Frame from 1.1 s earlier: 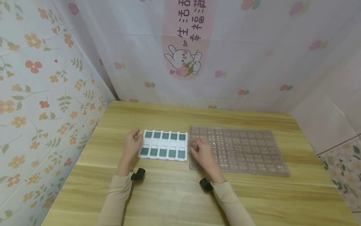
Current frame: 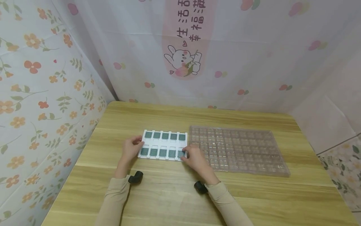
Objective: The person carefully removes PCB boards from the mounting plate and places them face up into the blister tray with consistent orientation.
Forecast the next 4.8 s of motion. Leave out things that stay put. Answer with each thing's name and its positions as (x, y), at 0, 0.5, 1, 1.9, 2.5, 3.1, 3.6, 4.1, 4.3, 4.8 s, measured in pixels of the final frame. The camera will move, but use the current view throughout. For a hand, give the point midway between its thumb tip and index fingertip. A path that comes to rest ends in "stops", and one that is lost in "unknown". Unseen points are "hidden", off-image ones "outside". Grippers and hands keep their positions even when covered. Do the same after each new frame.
small green square PCB: (181, 154) (181, 154) (182, 153) (189, 143) (194, 136) (193, 130) stops
right hand: (184, 155) (183, 155) (184, 155) (191, 144) (195, 137) (197, 131) stops

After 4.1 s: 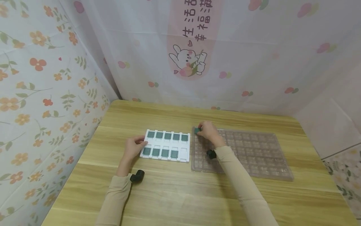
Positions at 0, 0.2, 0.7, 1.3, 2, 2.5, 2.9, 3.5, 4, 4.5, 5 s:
right hand: (200, 131) (200, 131) (199, 131) (199, 131) (199, 132) (199, 133) (196, 136) (191, 142) (186, 147) (181, 151) (178, 153)

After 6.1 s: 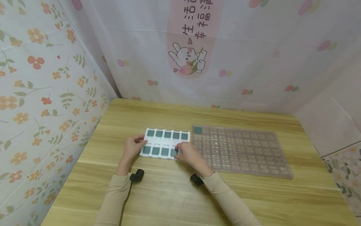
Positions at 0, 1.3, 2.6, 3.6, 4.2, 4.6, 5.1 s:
small green square PCB: (174, 152) (176, 151) (185, 146) (191, 141) (197, 137) (200, 134) (203, 131)
right hand: (177, 154) (178, 152) (187, 147) (194, 143) (200, 138) (203, 136) (207, 131)

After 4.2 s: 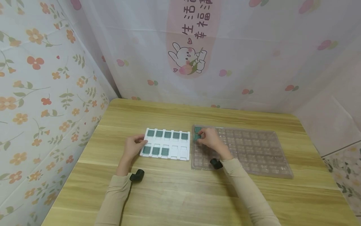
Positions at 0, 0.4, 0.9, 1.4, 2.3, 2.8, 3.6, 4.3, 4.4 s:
small green square PCB: (197, 137) (200, 134) (203, 131) stops
right hand: (200, 138) (203, 136) (207, 131) (209, 131) (209, 131) (209, 131) (207, 131) (205, 133) (204, 134)

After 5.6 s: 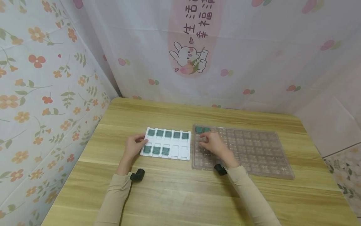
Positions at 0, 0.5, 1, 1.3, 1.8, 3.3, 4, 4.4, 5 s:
right hand: (201, 141) (198, 143) (193, 145) (191, 145) (185, 146) (170, 152) stops

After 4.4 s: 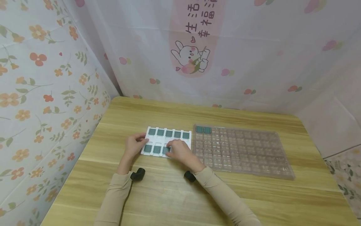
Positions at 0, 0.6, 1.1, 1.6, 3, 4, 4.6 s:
small green square PCB: (166, 150) (167, 150) (168, 148) (173, 145) (191, 139) (206, 135) (215, 132)
right hand: (168, 151) (168, 151) (170, 149) (175, 146) (193, 140) (209, 136) (217, 133)

